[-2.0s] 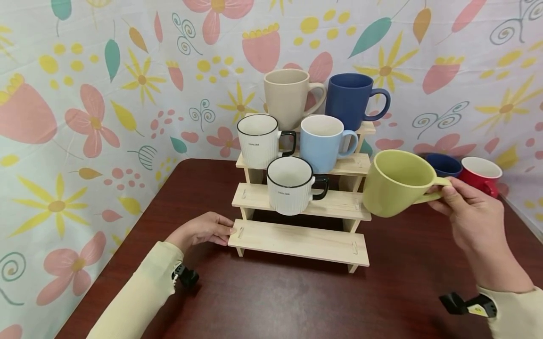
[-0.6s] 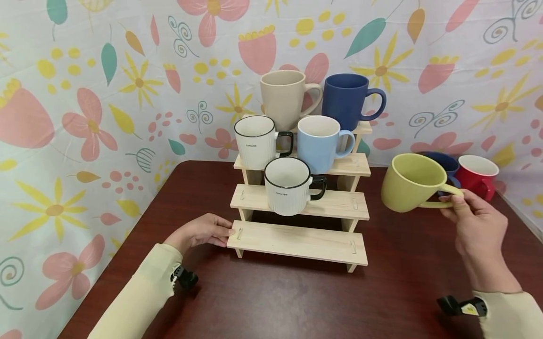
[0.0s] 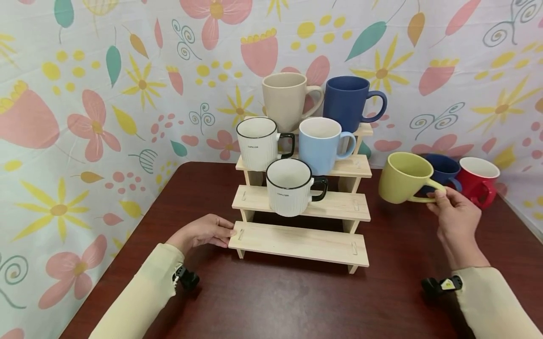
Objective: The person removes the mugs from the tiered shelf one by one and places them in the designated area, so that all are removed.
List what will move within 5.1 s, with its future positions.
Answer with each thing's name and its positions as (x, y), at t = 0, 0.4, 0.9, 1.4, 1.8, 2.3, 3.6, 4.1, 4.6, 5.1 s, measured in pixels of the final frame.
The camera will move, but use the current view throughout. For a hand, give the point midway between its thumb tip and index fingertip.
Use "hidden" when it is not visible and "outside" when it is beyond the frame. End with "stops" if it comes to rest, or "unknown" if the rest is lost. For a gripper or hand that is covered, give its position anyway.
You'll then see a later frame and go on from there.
right hand: (445, 186) (436, 183) (427, 181) (425, 180) (425, 180) (429, 181) (420, 187) (419, 187) (437, 185) (395, 187)

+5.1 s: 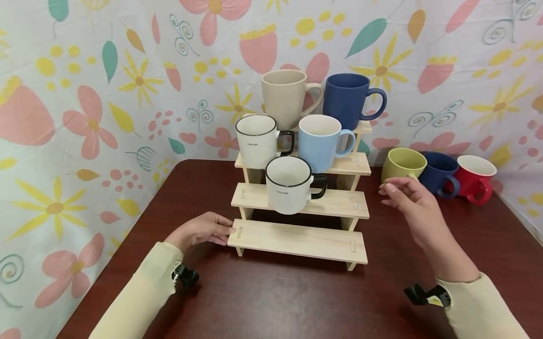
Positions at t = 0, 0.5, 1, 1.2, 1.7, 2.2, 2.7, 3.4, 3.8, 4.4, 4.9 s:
white ribbed mug with black handle: (288, 185) (288, 185) (288, 185) (288, 185) (288, 185) (289, 185) (293, 186) (317, 188) (327, 189) (353, 187) (381, 188)
right hand: (394, 185) (343, 185) (329, 181) (328, 182) (326, 184) (328, 182) (333, 183) (357, 186) (367, 189) (397, 190) (429, 193)

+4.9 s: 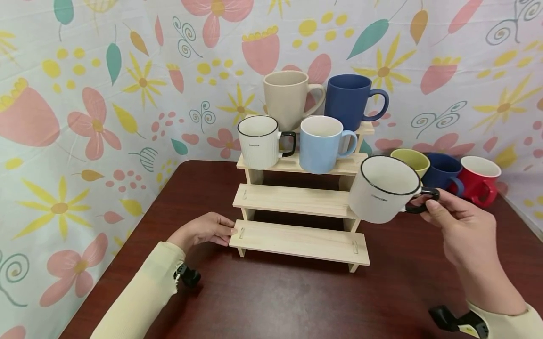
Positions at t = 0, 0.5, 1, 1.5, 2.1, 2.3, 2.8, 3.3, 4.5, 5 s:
white ribbed mug with black handle: (384, 189) (414, 191) (416, 190) (407, 189) (400, 189) (399, 189) (393, 190) (388, 190) (382, 184) (379, 180)
right hand: (432, 194) (465, 201) (463, 202) (451, 199) (440, 198) (438, 198) (428, 201) (417, 201) (408, 195) (402, 190)

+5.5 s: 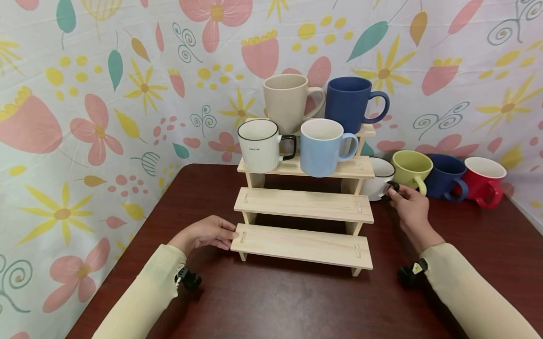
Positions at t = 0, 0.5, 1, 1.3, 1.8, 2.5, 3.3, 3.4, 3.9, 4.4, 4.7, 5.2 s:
right hand: (400, 189) (392, 185) (392, 186) (392, 186) (391, 186) (403, 184) (376, 148) (371, 145) (361, 138) stops

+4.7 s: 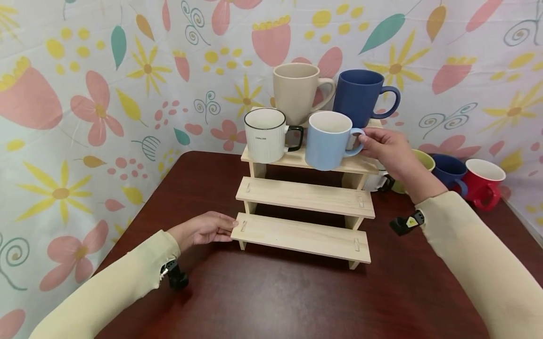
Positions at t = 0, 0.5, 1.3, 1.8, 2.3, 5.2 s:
light blue mug: (328, 140) (328, 140) (348, 135) (387, 147) (410, 165) hidden
right hand: (363, 136) (366, 136) (393, 134) (436, 151) (461, 171) unknown

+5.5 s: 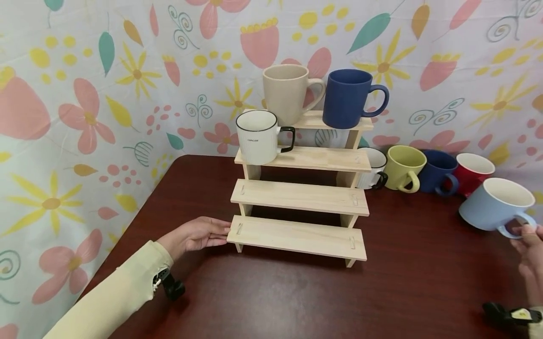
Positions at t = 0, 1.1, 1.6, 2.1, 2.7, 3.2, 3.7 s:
right hand: (530, 223) (529, 235) unknown

